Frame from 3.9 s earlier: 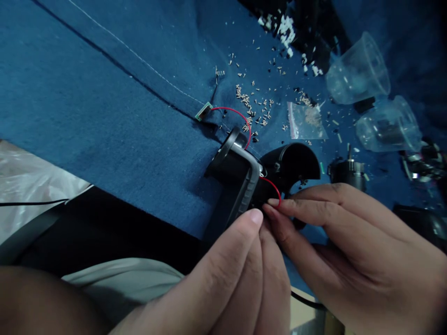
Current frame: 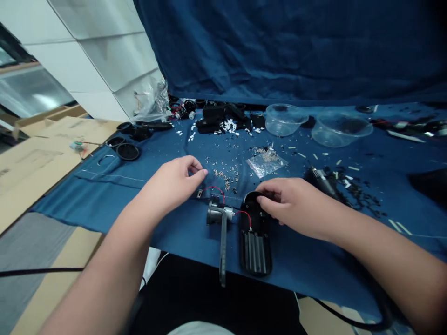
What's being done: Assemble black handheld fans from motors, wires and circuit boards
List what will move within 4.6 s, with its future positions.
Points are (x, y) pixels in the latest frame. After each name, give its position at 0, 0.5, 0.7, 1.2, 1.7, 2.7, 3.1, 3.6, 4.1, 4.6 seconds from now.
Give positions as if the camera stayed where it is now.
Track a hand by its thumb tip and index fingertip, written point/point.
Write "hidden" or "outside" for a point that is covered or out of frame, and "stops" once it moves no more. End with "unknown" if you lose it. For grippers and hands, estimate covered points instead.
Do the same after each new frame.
black fan housing shell: (256, 233) (258, 232) (257, 231) (257, 231) (260, 234) (260, 234) (256, 217) (260, 214) stops
small green circuit board: (200, 194) (200, 193) (199, 195) (202, 193) (220, 178) (239, 199) (247, 207) (257, 220) (253, 230) (254, 230)
left hand: (207, 171)/(201, 176) (201, 186)/(199, 189) (200, 191)/(199, 194) (198, 191)/(194, 198) (219, 179)/(216, 181) (254, 196)/(256, 188) (278, 277)/(282, 266) (268, 271)/(274, 255) stops
right hand: (257, 198)/(256, 204) (259, 196)/(258, 203) (259, 196)/(258, 204) (260, 196)/(260, 203) (261, 181)/(258, 179) (265, 185)/(262, 189) (276, 216)/(273, 221) (276, 227)/(274, 231) (272, 229)/(270, 233) (271, 225)/(268, 231)

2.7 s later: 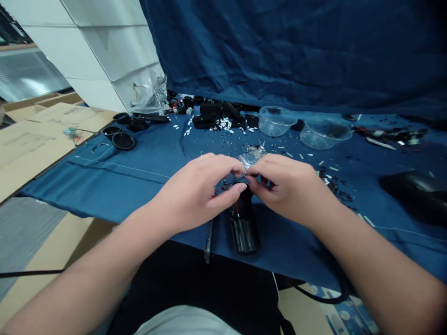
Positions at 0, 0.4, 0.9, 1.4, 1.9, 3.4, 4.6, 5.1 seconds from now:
black fan housing shell: (243, 221) (242, 207) (246, 205) (246, 205) (246, 204) stops
fan motor assembly with grey frame: (212, 221) (211, 204) (210, 202) (210, 201) (211, 200) stops
small green circuit board: (227, 189) (234, 196) (243, 209) (239, 219) (239, 218) (258, 214) (267, 211) (264, 217)
left hand: (239, 184)/(242, 178) (255, 256)/(260, 248) (248, 253)/(255, 241) (247, 252)/(253, 242) (249, 253)/(254, 241) (248, 267)/(255, 235) (251, 280)/(254, 236) (253, 279)/(256, 240)
right hand: (251, 177)/(248, 182) (259, 206)/(257, 210) (259, 217)/(257, 220) (255, 218)/(253, 222) (254, 214)/(252, 219) (258, 218)/(252, 220) (260, 221)/(257, 222) (260, 221)/(256, 222)

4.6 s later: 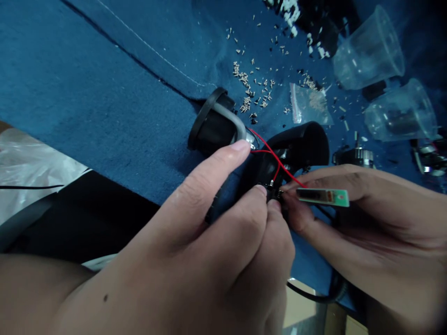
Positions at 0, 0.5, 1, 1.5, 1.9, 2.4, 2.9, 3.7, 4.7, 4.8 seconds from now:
black fan housing shell: (283, 163) (284, 163) (284, 162) (285, 163) (283, 160) (283, 159) (284, 165) (277, 167) stops
small green circuit board: (323, 196) (309, 202) (323, 195) (338, 187) (338, 191) (329, 194) (300, 180) (328, 150) (322, 154) (329, 156)
left hand: (274, 326)/(279, 226) (271, 315)/(278, 231) outside/(272, 228) outside/(277, 234) (268, 280)/(277, 227) (276, 268)/(282, 225) (245, 272)/(282, 239) (255, 263)/(271, 235) (262, 265)/(266, 227) (265, 266)/(269, 227)
right hand: (292, 204)/(294, 206) (294, 205)/(293, 205) (298, 206)/(290, 198) (290, 197)/(285, 200) (291, 200)/(283, 202) (290, 201)/(283, 200) (294, 193)/(289, 206) (287, 182)/(286, 197) (333, 161)/(326, 154) (338, 162)/(332, 153)

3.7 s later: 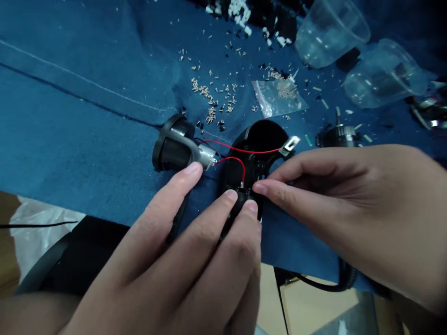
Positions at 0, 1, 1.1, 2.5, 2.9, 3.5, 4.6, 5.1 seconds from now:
fan motor assembly with grey frame: (182, 148) (180, 154) (182, 154) (194, 153) (196, 150) (196, 149) (198, 149) (199, 149)
small green circuit board: (290, 145) (283, 150) (289, 152) (259, 177) hidden hidden (259, 176) (260, 176)
left hand: (241, 269)/(257, 237) (243, 271)/(254, 229) (245, 272)/(256, 228) (247, 277)/(257, 235) (255, 286)/(255, 235) (254, 292)/(255, 238) (248, 285)/(253, 235) (241, 284)/(254, 241)
right hand: (261, 183)/(265, 197) (295, 156)/(287, 150) (298, 155)/(290, 149) (280, 201)/(264, 189) unknown

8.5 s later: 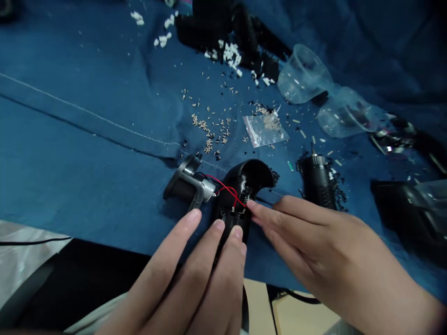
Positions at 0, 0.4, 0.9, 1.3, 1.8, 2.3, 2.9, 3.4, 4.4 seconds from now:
black fan housing shell: (239, 199) (237, 187) (233, 191) (232, 194) (227, 208) (237, 216) (213, 220) (239, 226) (215, 223)
fan motor assembly with grey frame: (190, 186) (191, 184) (187, 184) (183, 200) (161, 223) (127, 270) hidden hidden hidden
small green circuit board: (246, 199) (249, 198) (239, 197) (249, 208) (264, 257) (282, 305) (288, 328) outside hidden
left hand: (237, 308)/(243, 255) (232, 282)/(248, 254) (202, 191)/(180, 164) (201, 212)/(192, 172) (182, 237)/(172, 198) (173, 288)/(132, 224) unknown
right hand: (267, 222)/(246, 208) (287, 190)/(270, 173) (237, 184)/(232, 179) (239, 192)/(246, 182) (292, 266)/(233, 221) unknown

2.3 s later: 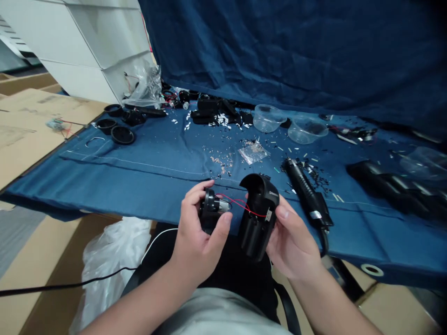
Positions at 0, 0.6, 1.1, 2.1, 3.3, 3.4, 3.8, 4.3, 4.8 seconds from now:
black fan housing shell: (258, 217) (240, 222) (260, 224) (241, 222) (253, 222) (269, 217) (332, 168) (326, 164) (334, 162)
left hand: (227, 214)/(212, 191) (235, 219)/(215, 186) (233, 215)/(214, 185) (229, 231)/(223, 196) (302, 216)/(314, 176) (322, 223)/(336, 178) (249, 191)/(246, 171) (248, 199)/(245, 186) (255, 202)/(251, 193)
right hand: (270, 204)/(252, 190) (247, 219)/(243, 189) (274, 201)/(247, 191) (235, 225)/(235, 194) (338, 237)/(295, 189) (356, 231)/(318, 188) (344, 167)/(360, 158) (327, 160)/(340, 154) (341, 166)/(354, 153)

